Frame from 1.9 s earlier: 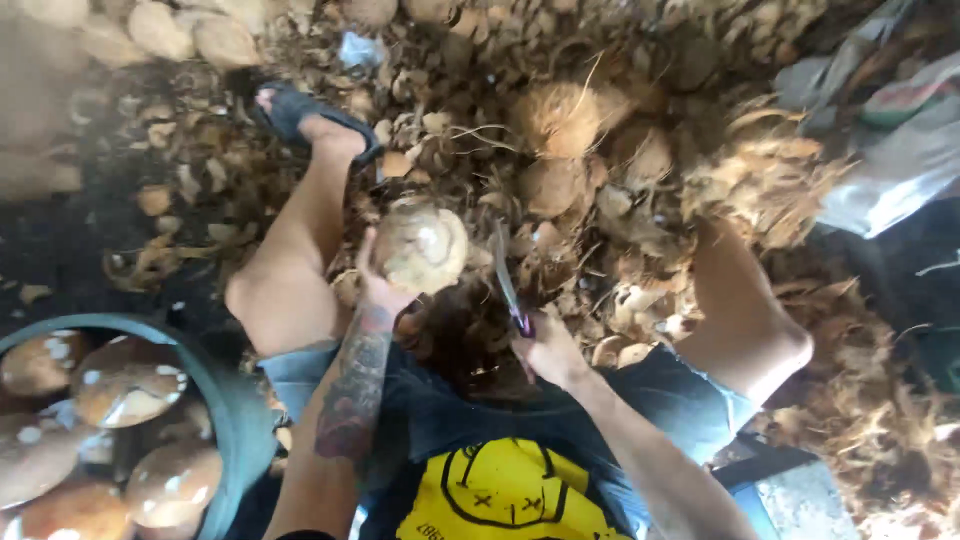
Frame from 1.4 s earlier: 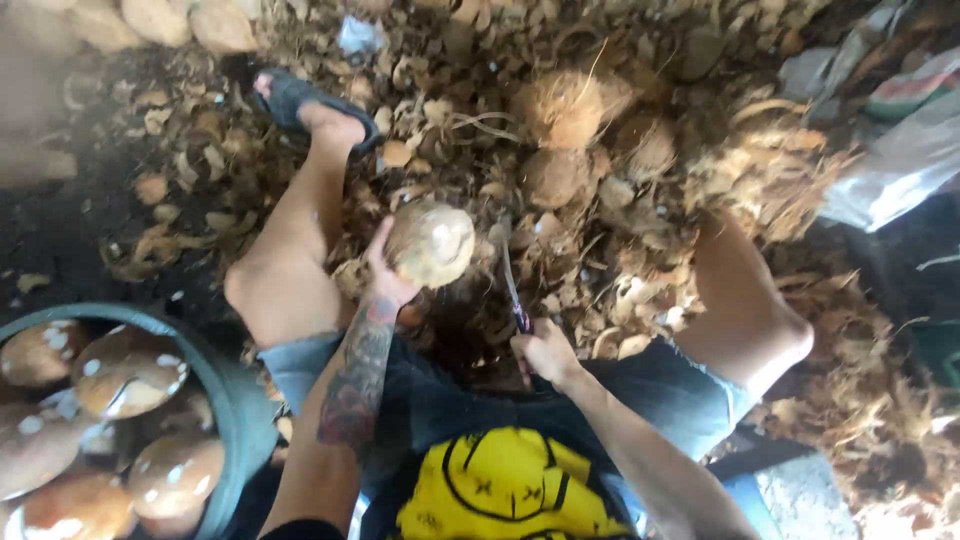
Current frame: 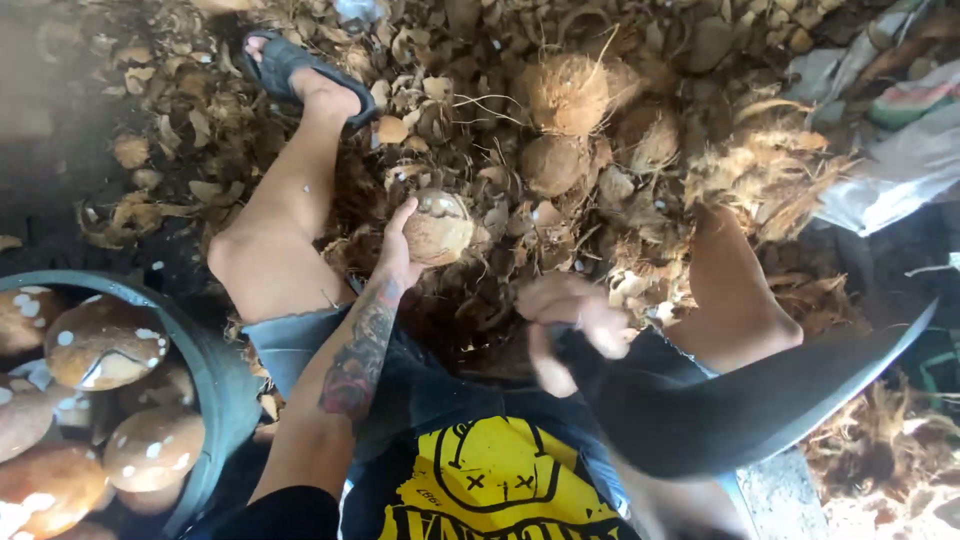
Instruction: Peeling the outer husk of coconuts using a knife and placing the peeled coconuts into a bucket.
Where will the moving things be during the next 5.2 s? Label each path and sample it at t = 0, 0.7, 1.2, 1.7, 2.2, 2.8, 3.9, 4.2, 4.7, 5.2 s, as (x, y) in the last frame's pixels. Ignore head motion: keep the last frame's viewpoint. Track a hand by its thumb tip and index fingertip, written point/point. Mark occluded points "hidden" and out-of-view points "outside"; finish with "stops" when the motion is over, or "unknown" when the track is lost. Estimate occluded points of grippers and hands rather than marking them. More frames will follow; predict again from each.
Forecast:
brown coconut with white chipped spots: (437, 228) (436, 226) (433, 223) (436, 224) (433, 207) (439, 222) (429, 211) (438, 214) (437, 222) (440, 230)
curved knife with purple handle: (705, 420) (497, 276) (485, 281) (512, 294) (475, 286) (623, 418) (585, 251) (522, 305) (658, 394) (660, 386)
left hand: (416, 196)/(426, 202) (412, 191)/(424, 194) (419, 193)/(420, 204) (414, 197)/(425, 208) (387, 179)/(421, 164) (436, 192)/(424, 179) (377, 192)/(414, 187) (427, 197)/(414, 196) (418, 198)/(420, 203) (420, 185)/(426, 203)
right hand: (520, 321)/(525, 318) (501, 336)/(507, 351) (504, 323)/(512, 332) (516, 334)/(512, 329) (473, 363)/(474, 365) (513, 335)/(517, 339) (529, 322)/(529, 342) (503, 318)/(504, 318) (521, 315)/(531, 314) (521, 324)/(509, 314)

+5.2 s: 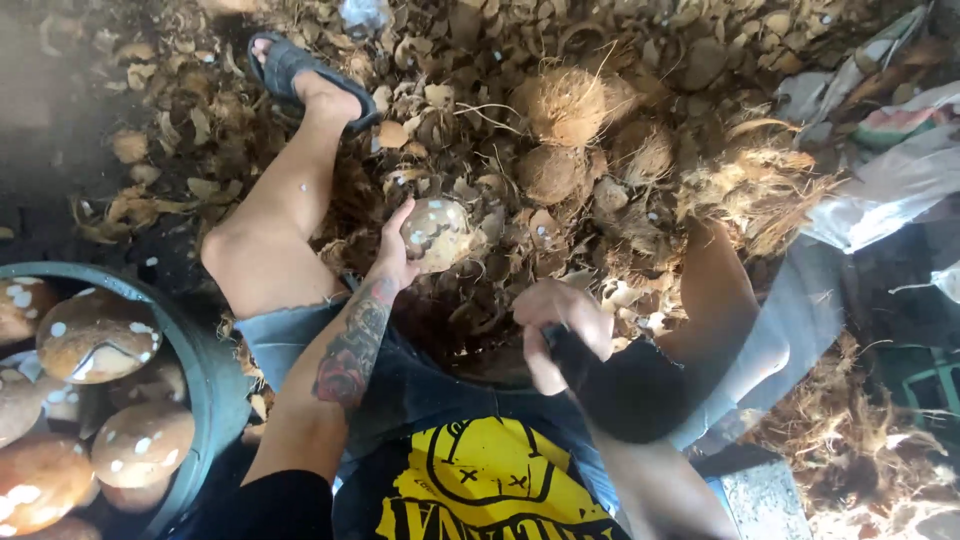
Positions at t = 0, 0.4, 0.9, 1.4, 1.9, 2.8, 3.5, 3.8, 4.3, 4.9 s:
brown coconut with white chipped spots: (438, 234) (426, 219) (420, 213) (426, 218) (436, 234) (419, 216) (427, 230) (429, 239) (436, 244) (425, 225)
curved knife with purple handle: (653, 390) (552, 258) (527, 270) (496, 283) (491, 281) (549, 264) (691, 380) (517, 284) (522, 293) (538, 275)
left hand: (420, 189)/(425, 208) (387, 191)/(404, 190) (382, 188)/(400, 184) (393, 189)/(404, 188) (414, 201)/(427, 205) (387, 196)/(412, 202) (396, 196)/(417, 203) (397, 201)/(415, 206) (424, 205)/(417, 214) (387, 199)/(398, 205)
right hand: (517, 327)/(506, 317) (533, 298)/(529, 324) (514, 314)/(511, 326) (494, 324)/(500, 349) (493, 333)/(504, 351) (528, 314)/(527, 339) (518, 311)/(514, 314) (521, 335)/(524, 354) (520, 331)/(520, 339) (523, 327)/(521, 341)

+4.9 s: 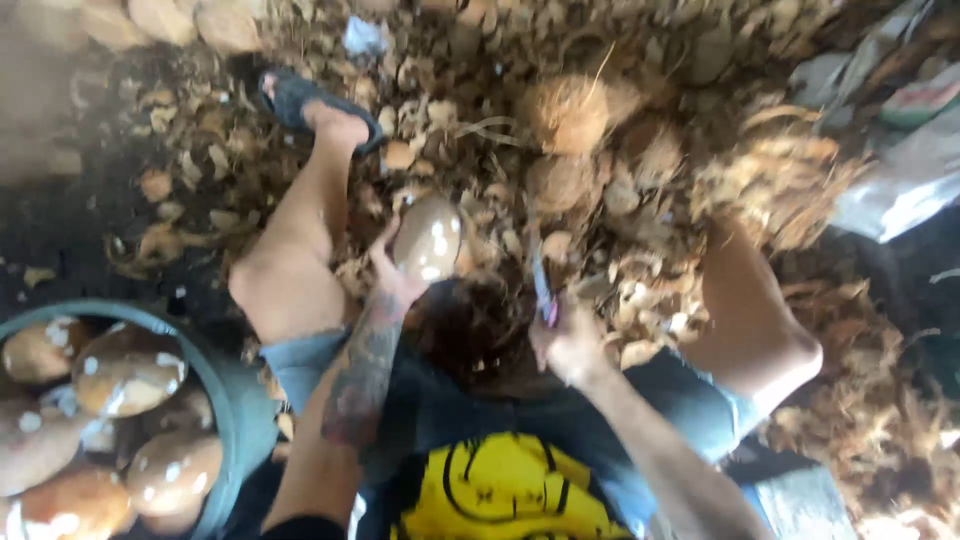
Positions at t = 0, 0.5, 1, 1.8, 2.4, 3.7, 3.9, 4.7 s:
curved knife with purple handle: (542, 285) (518, 285) (483, 297) (465, 299) (701, 448) (492, 323) (502, 286) (522, 260)
left hand: (388, 217)/(400, 222) (409, 219)/(424, 222) (407, 210)/(427, 211) (400, 207)/(427, 204) (391, 209)/(411, 206) (405, 206)/(419, 208) (398, 206)/(431, 205) (370, 207)/(414, 211)
right hand: (530, 339)/(527, 353) (520, 340)/(526, 364) (497, 355)/(502, 368) (489, 366)/(497, 369) (512, 340)/(525, 352) (489, 350)/(491, 348) (501, 349)/(505, 357) (523, 313)/(522, 315)

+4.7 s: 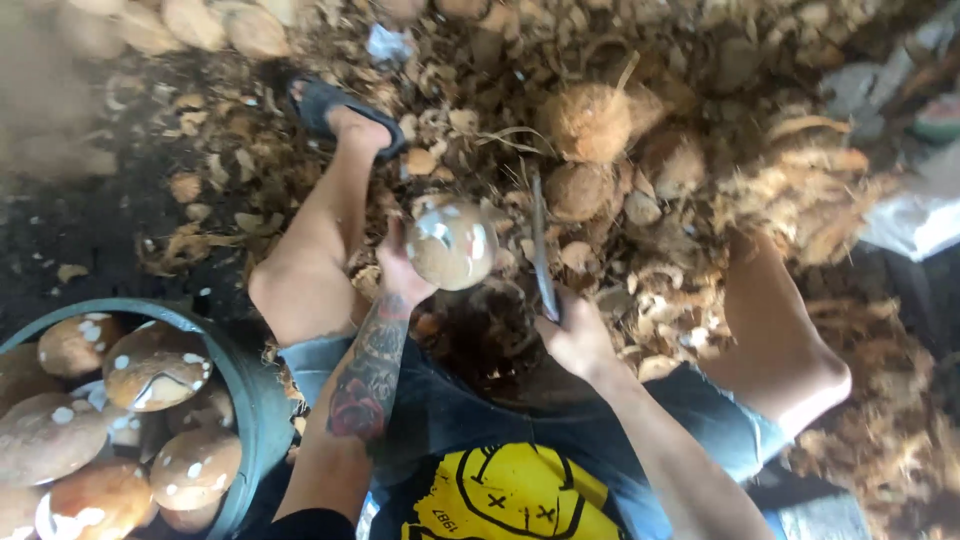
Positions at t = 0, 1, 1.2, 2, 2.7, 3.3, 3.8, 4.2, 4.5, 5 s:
brown coconut with white chipped spots: (450, 245) (441, 250) (448, 257) (449, 250) (468, 261) (184, 307) outside outside outside hidden
curved knife with purple handle: (543, 262) (525, 303) (536, 269) (489, 296) (556, 252) hidden hidden hidden hidden (543, 288)
left hand: (393, 208)/(436, 212) (401, 222)/(440, 219) (414, 225)/(448, 219) (429, 232)/(441, 231) (483, 238)/(457, 231) (167, 329)/(129, 296) (18, 539)/outside (61, 498)/outside outside (276, 221)/(252, 196)
right hand: (543, 316)/(542, 318) (516, 342)/(519, 344) (528, 317)/(534, 309) (508, 334)/(506, 336) (548, 287)/(565, 255) (237, 345)/(183, 263) (95, 514)/(6, 513) (152, 477)/(64, 481) (132, 475)/(47, 470) (452, 141)/(437, 121)

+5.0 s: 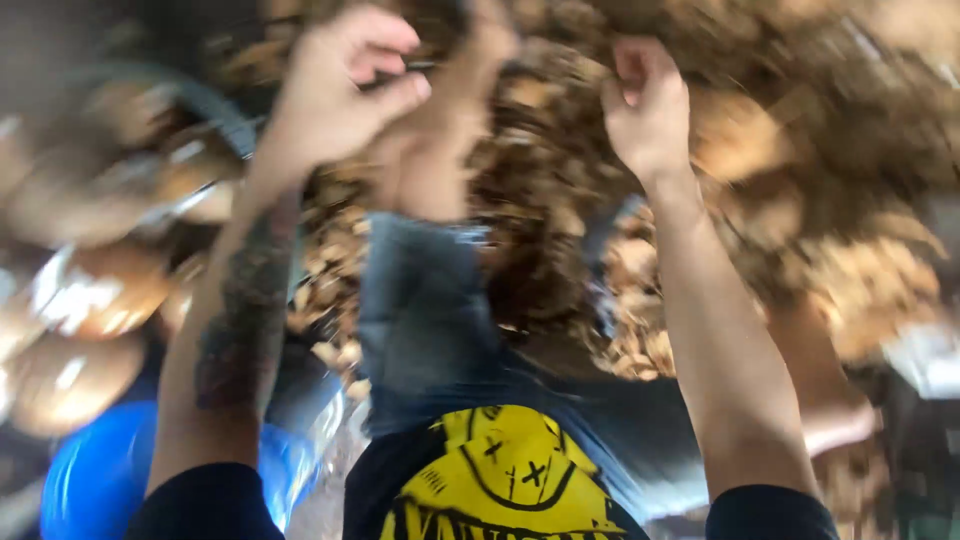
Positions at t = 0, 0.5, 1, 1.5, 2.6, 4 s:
curved knife with purple handle: (597, 278) (597, 278) (597, 278) (597, 278) (597, 278) (572, 287)
round brown fibrous coconut: hidden (669, 193) (661, 226) (585, 256) (547, 160) (514, 195)
tuft of coconut husk fibre: hidden hidden hidden (668, 249) (827, 244) hidden
left hand: (421, 90)/(412, 52) (574, 215)/(574, 195) (638, 243)/(629, 209) (579, 288)/(597, 239) (526, 115)/(565, 139) (510, 167)/(518, 177)
right hand: (611, 92)/(608, 64) (629, 169)/(694, 198) (630, 245)/(694, 242) (674, 210)/(632, 251) (825, 250)/(819, 241) (542, 328)/(548, 334)

